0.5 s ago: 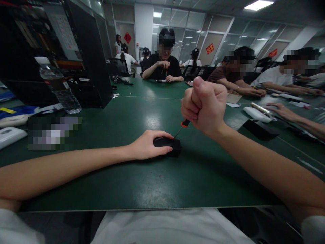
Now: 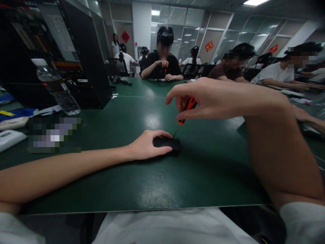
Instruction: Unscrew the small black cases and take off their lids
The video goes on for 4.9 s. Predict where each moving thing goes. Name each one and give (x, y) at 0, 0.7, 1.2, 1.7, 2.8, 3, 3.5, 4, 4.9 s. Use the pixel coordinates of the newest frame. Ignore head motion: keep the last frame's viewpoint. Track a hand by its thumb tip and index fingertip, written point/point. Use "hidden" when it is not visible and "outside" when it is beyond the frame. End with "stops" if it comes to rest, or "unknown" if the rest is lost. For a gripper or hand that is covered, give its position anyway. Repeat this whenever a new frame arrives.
orange and black screwdriver: (182, 119) (182, 120) (179, 119) (174, 126) (172, 125) (173, 125) (190, 132) (206, 136) (186, 141)
right hand: (177, 116)/(169, 109) (182, 120)/(174, 120) (179, 117)/(176, 119) (173, 124)/(170, 126) (171, 125)/(163, 122) (171, 123)/(164, 124) (190, 132)/(194, 130) (206, 134)/(207, 136) (183, 139)/(188, 142)

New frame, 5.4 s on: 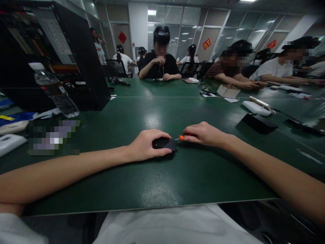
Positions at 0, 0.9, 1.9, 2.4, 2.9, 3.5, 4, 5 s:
orange and black screwdriver: (184, 138) (176, 134) (174, 135) (183, 132) (181, 134) (173, 133) (173, 133) hidden
flat black case lid: (165, 143) (163, 139) (164, 140) (164, 140) (164, 141) (164, 141) (164, 140) (164, 131)
left hand: (171, 152)/(171, 140) (162, 146)/(161, 136) (162, 148)/(162, 136) (163, 148)/(163, 137) (163, 148)/(163, 137) (163, 147)/(162, 137) (163, 145)/(163, 137) (159, 131)/(160, 134)
right hand: (183, 140)/(184, 138) (180, 138)/(176, 134) (178, 140)/(169, 133) (185, 136)/(180, 132) (183, 140)/(178, 132) (176, 151)/(172, 138) (177, 148)/(171, 139) (176, 135)/(186, 142)

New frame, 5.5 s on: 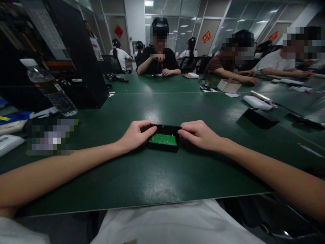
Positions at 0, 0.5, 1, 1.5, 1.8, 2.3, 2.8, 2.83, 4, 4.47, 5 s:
small black case with green circuit board: (164, 142) (164, 142) (164, 142) (164, 142) (164, 142) (164, 142) (164, 142) (164, 142) (168, 145) (286, 135) (289, 140)
flat black case lid: (165, 129) (165, 128) (165, 128) (165, 129) (165, 129) (165, 129) (165, 128) (165, 128) (158, 118) (164, 126) (172, 139)
left hand: (159, 129)/(160, 131) (155, 124)/(155, 133) (155, 124)/(156, 131) (155, 124)/(156, 131) (156, 125)/(158, 131) (157, 124)/(153, 136) (156, 124)/(153, 135) (156, 124)/(153, 135) (153, 118)/(152, 123) (158, 126)/(156, 122) (160, 137)/(164, 134)
right hand: (178, 133)/(185, 140) (177, 132)/(185, 140) (177, 131)/(179, 137) (178, 132)/(175, 133) (178, 132)/(175, 134) (178, 132)/(178, 137) (178, 132)/(182, 139) (178, 132)/(182, 140) (169, 152)/(165, 138) (278, 136)/(291, 133) (195, 131)/(189, 130)

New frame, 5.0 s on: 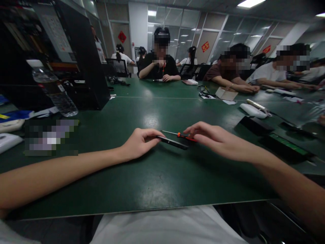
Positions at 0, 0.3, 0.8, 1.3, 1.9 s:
flat black case lid: (172, 143) (173, 146) hidden hidden (279, 136)
left hand: (160, 140)/(165, 138) (163, 148)/(170, 146) (162, 146)/(169, 147) (160, 143)/(167, 146) (160, 144)/(166, 147)
right hand: (195, 136)/(189, 135) (178, 154)/(176, 151) unknown

